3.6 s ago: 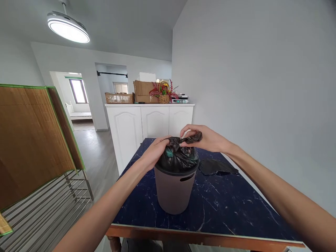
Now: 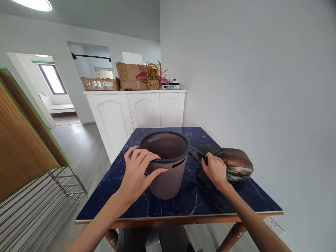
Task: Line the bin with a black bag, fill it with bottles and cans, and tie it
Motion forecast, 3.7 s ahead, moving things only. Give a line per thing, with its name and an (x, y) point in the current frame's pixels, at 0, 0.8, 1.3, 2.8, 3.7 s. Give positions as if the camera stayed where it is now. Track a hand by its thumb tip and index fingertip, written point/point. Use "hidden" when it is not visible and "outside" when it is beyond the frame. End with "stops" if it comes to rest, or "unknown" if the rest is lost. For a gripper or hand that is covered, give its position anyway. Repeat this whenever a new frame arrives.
mauve plastic waste bin: (166, 168) (155, 152) (148, 138) stops
empty black bin liner: (202, 151) (202, 151) (202, 151) (179, 156) (169, 171)
left hand: (164, 167)/(160, 160) (158, 153)/(153, 148) (144, 157)/(138, 148) (152, 163)/(148, 152) (157, 146)/(154, 155)
right hand: (205, 158)/(205, 160) (184, 195)/(178, 185) (183, 194)/(176, 184) (202, 153)/(198, 154) (185, 193)/(185, 162)

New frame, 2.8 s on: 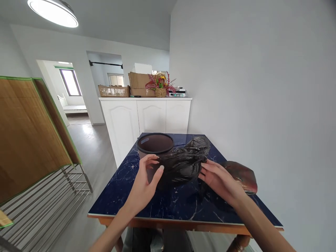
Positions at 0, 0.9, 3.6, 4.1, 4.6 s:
empty black bin liner: (183, 162) (175, 178) (158, 138) (154, 152) (154, 149)
left hand: (160, 168)/(157, 158) (167, 156)/(163, 161) (110, 134)/(105, 127) (120, 126)/(117, 123) (127, 128)/(118, 115)
right hand: (202, 162)/(199, 163) (186, 194)/(187, 169) (164, 139)/(159, 134) (149, 152)/(152, 153) (147, 150)/(147, 154)

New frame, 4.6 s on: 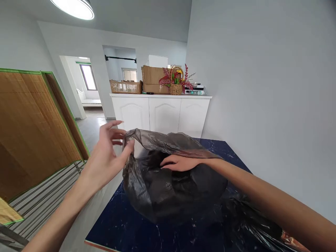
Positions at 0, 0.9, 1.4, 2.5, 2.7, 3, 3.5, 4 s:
mauve plastic waste bin: hidden (170, 170) hidden (231, 168) (233, 170) (241, 182) stops
empty black bin liner: (173, 175) (171, 169) hidden (235, 154) (237, 155) (246, 164) stops
left hand: (135, 143)/(123, 123) (149, 166)/(149, 149) unknown
right hand: (161, 170)/(161, 174) (194, 149)/(190, 146) (199, 184)/(198, 149) (238, 158)/(238, 151) (233, 166)/(244, 147) (241, 183)/(245, 163) (194, 233)/(190, 215) (192, 221)/(189, 205)

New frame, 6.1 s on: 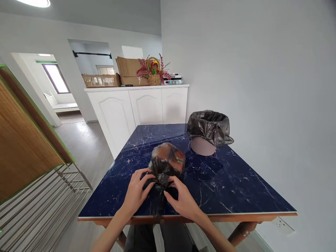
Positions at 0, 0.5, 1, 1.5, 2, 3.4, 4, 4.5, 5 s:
black bag of bottles and cans: (167, 165) (165, 169) (165, 171) (158, 181) (155, 193) (154, 191) (157, 191) (163, 186) (162, 187)
clear bottle with teal cap: hidden hidden hidden hidden hidden (151, 190) (149, 189) (147, 187) (100, 154)
left hand: (152, 181)/(154, 178) (142, 173)/(141, 177) (151, 181)/(152, 174) (117, 171)/(118, 172) (153, 250)/(164, 242) (139, 213)/(143, 206) unknown
right hand: (166, 191)/(163, 182) (171, 187)/(170, 181) (177, 190)/(178, 190) (193, 214)/(192, 201) outside (172, 214)/(168, 197) (187, 164)/(187, 155) (192, 174)/(194, 159) (193, 174)/(195, 162)

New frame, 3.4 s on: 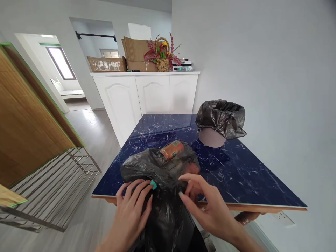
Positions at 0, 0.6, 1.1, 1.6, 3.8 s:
black bag of bottles and cans: (164, 175) (164, 175) (170, 172) (169, 173) (171, 171)
clear bottle with teal cap: (159, 174) (157, 173) (155, 172) (109, 137) (128, 130)
right hand: (183, 197)/(179, 182) (195, 152)/(196, 144) (200, 162)/(202, 148) (201, 163)/(203, 151) (199, 162)/(197, 153)

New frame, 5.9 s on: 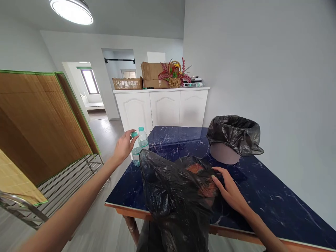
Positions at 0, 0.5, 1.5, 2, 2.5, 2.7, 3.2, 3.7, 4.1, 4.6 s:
orange soda can: (194, 169) (194, 169) (192, 169) (175, 173) (127, 168) (128, 167) (133, 163) stops
orange soda can: (207, 190) (207, 190) (207, 190) (207, 190) (207, 190) (207, 190) (207, 190) (207, 190) (205, 183) (183, 182)
left hand: (138, 136)/(136, 132) (143, 174)/(143, 179) (186, 180)/(191, 175) (174, 180)/(170, 170) (130, 164)/(118, 166) (135, 162)/(123, 165) (146, 178)/(143, 180) (188, 192)/(193, 198) (194, 195)/(198, 183) (174, 190)/(174, 173)
right hand: (215, 177)/(212, 169) (215, 177)/(212, 168) (210, 182)/(206, 171) (210, 180)/(206, 175) (211, 181)/(205, 174) (211, 181)/(205, 173) (213, 179)/(208, 171) (212, 179)/(208, 174) (214, 179)/(213, 183) (219, 174)/(218, 179)

